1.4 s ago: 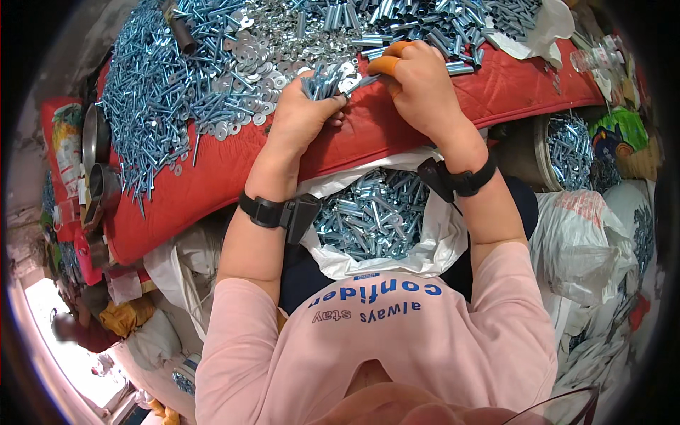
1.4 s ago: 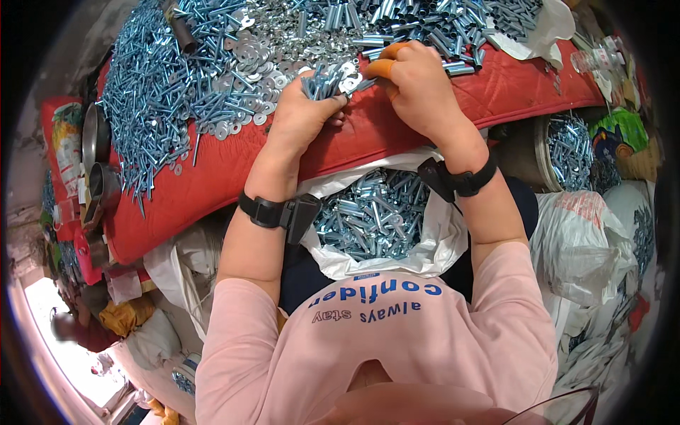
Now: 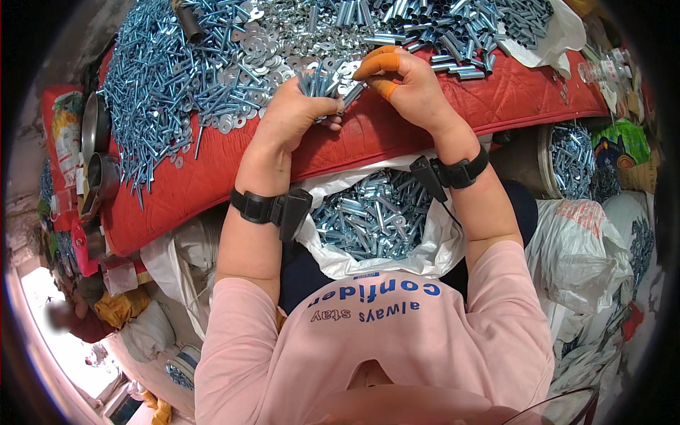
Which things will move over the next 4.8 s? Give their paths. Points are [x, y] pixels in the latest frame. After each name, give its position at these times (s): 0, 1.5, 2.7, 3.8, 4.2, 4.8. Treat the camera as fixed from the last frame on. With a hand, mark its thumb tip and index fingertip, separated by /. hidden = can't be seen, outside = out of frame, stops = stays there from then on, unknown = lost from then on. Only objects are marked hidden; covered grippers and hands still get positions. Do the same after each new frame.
bunch of blue steel bolts: [318, 86] [323, 100] [320, 79] [339, 76] [310, 83] [311, 77]
metal sleeve tube: [354, 93] [352, 117] hidden hidden hidden hidden
metal sleeve tube: hidden hidden hidden [382, 69] [360, 72] [343, 81]
left hand: [342, 104]/[336, 91] [337, 116]/[337, 104] [342, 88]/[342, 81] [362, 95]/[354, 86] [339, 87]/[339, 88] [338, 82]/[337, 82]
right hand: [370, 80]/[361, 71] [372, 85]/[371, 86] [394, 64]/[394, 52] [392, 66]/[388, 57] [372, 70]/[372, 65] [374, 74]/[375, 62]

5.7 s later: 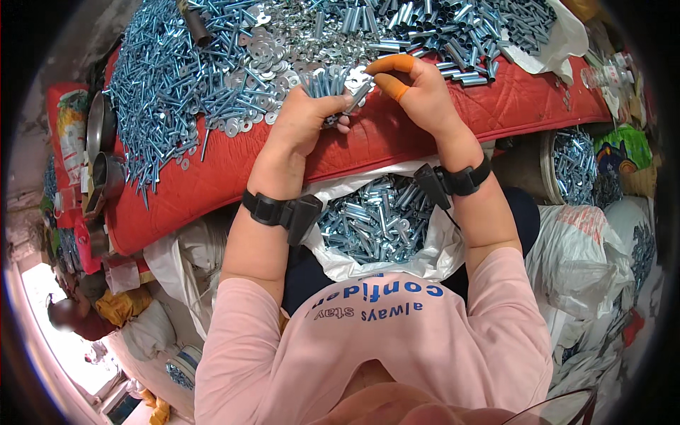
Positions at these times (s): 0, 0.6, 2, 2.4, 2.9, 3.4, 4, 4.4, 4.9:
bunch of blue steel bolts: [326, 85] [324, 87] hidden [298, 101] [293, 102] [293, 101] [296, 99] [303, 86] [315, 84]
left hand: [349, 98]/[347, 95] [349, 100]/[347, 94] [336, 163]/[345, 151] [301, 84]/[316, 82] [293, 84]/[306, 82] [295, 83]/[302, 81] [299, 82]/[304, 74] [326, 96]/[330, 93] [339, 95]/[330, 87]
right hand: [379, 81]/[369, 71] [373, 77]/[372, 70] [273, 168]/[205, 150] outside/[79, 376] [191, 410]/[98, 366] [233, 363]/[123, 355] [283, 305]/[172, 335] [374, 70]/[355, 54] [370, 77]/[369, 67]

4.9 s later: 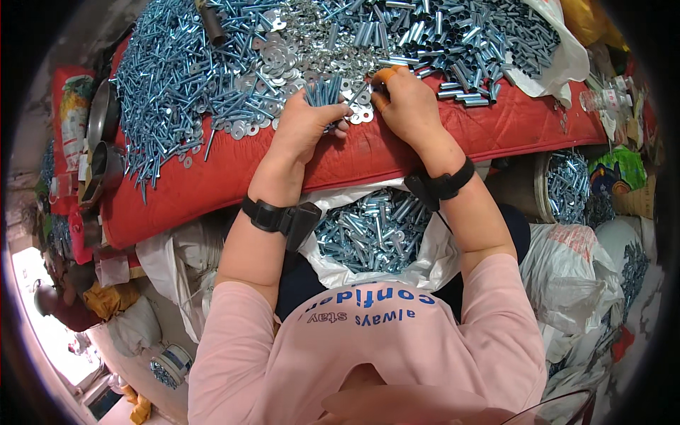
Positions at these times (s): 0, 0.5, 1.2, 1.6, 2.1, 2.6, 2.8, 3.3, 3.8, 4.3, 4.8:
bunch of blue steel bolts: [324, 95] [324, 94] [339, 97] [335, 96] [335, 94] [332, 94] [334, 95] [340, 103] [340, 101] [341, 102] [358, 136]
metal sleeve tube: hidden [402, 76] [392, 89] [396, 76] [373, 102] [360, 99] [362, 104] [369, 114] [368, 112] [369, 114] hidden
left hand: [347, 107]/[338, 99] [347, 103]/[344, 98] [357, 111]/[351, 101] [358, 110]/[353, 100] [356, 102]/[356, 98] [352, 104]/[351, 99] [355, 109]/[353, 102] [359, 119]/[355, 110] [358, 120]/[354, 109] [358, 121]/[354, 110] [366, 153]/[368, 143]
right hand: [377, 92]/[378, 82] [400, 83]/[400, 70] [407, 93]/[400, 80] [394, 83]/[388, 76] [372, 110]/[368, 99] [388, 87]/[389, 79] [389, 83]/[385, 73] [382, 99]/[382, 92] [387, 96]/[387, 86] [389, 100]/[389, 93] [383, 97]/[384, 96]

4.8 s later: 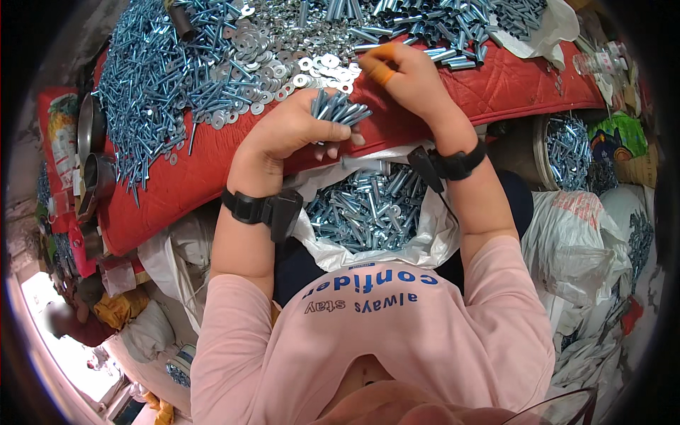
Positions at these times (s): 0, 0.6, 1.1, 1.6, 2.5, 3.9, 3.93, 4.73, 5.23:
bunch of blue steel bolts: [337, 110] [320, 74] [306, 72] [308, 72] [306, 72] [312, 81] [312, 86] [315, 77] [297, 71]
metal sleeve tube: hidden hidden hidden [361, 59] [341, 77] [344, 93] [343, 103] hidden hidden
left hand: [347, 127]/[349, 117] [343, 87]/[339, 81] [332, 78]/[327, 71] [333, 82]/[327, 75] [330, 82]/[326, 76] [332, 94]/[329, 87] [331, 94]/[328, 88] [339, 88]/[337, 82] [322, 76]/[320, 73]
right hand: [360, 68]/[362, 68] [355, 60]/[356, 54] [353, 70]/[350, 55] [374, 57]/[367, 49] [357, 60]/[351, 49] [361, 70]/[362, 67] [361, 71]/[362, 69] [356, 61]/[355, 51] [362, 44]/[362, 34]

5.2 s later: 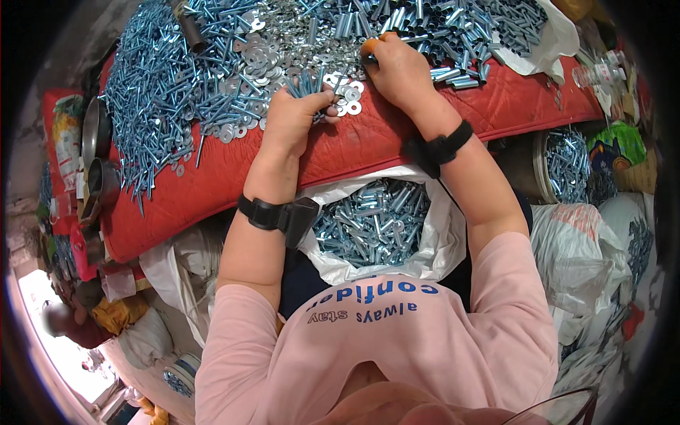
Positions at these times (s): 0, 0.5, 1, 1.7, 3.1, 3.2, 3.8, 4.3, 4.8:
bunch of blue steel bolts: [306, 87] [312, 88] [312, 90] [314, 91] [322, 105] [330, 122] [333, 99] [325, 96] [307, 87]
metal sleeve tube: [370, 60] [373, 62] [350, 90] [347, 98] [359, 120] [361, 175] hidden hidden hidden
left hand: [330, 93]/[329, 90] [340, 96]/[336, 93] [338, 93]/[336, 89] [337, 101]/[334, 96] [339, 115]/[336, 107] [344, 144]/[350, 136] [357, 116]/[355, 111] [346, 103]/[351, 96] [332, 93]/[328, 87]
right hand: [369, 61]/[370, 51] [375, 68]/[371, 52] [353, 100]/[346, 88] [364, 80]/[357, 72] [376, 86]/[373, 89] [367, 88]/[368, 83] [360, 82]/[364, 75] [371, 84]/[374, 73] [381, 59]/[375, 51]

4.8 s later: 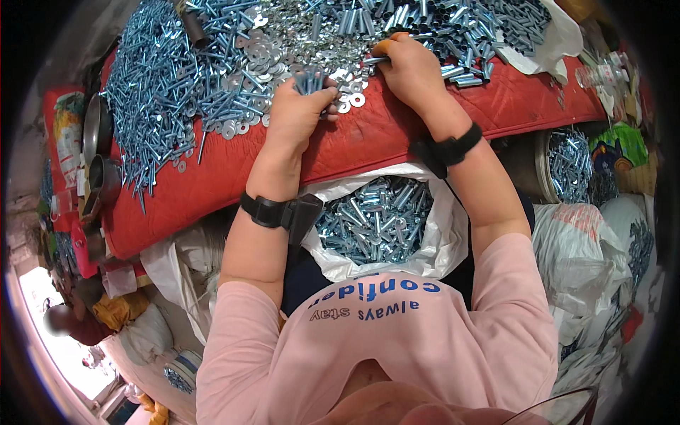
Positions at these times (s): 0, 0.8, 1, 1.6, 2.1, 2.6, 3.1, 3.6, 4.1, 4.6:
bunch of blue steel bolts: [309, 84] [316, 85] [319, 87] [316, 88] [319, 94] [319, 94] [318, 95] [316, 99] [327, 99] [328, 91]
metal sleeve tube: [375, 61] [382, 72] [365, 89] [350, 91] [353, 102] [352, 104] [351, 106] [351, 108] hidden hidden
left hand: [334, 90]/[330, 84] [340, 94]/[335, 88] [343, 94]/[339, 87] [340, 99]/[338, 92] [340, 110]/[344, 100] [342, 110]/[343, 100] [341, 111]/[342, 102] [340, 115]/[339, 105] [346, 108]/[347, 105] [354, 95]/[349, 92]
right hand: [384, 57]/[378, 49] [394, 71]/[384, 60] [379, 85]/[368, 76] [372, 78]/[365, 67] [375, 90]/[366, 75] [367, 89]/[368, 79] [377, 76]/[376, 68] [370, 92]/[371, 87] [366, 90]/[368, 78] [364, 86]/[363, 78]

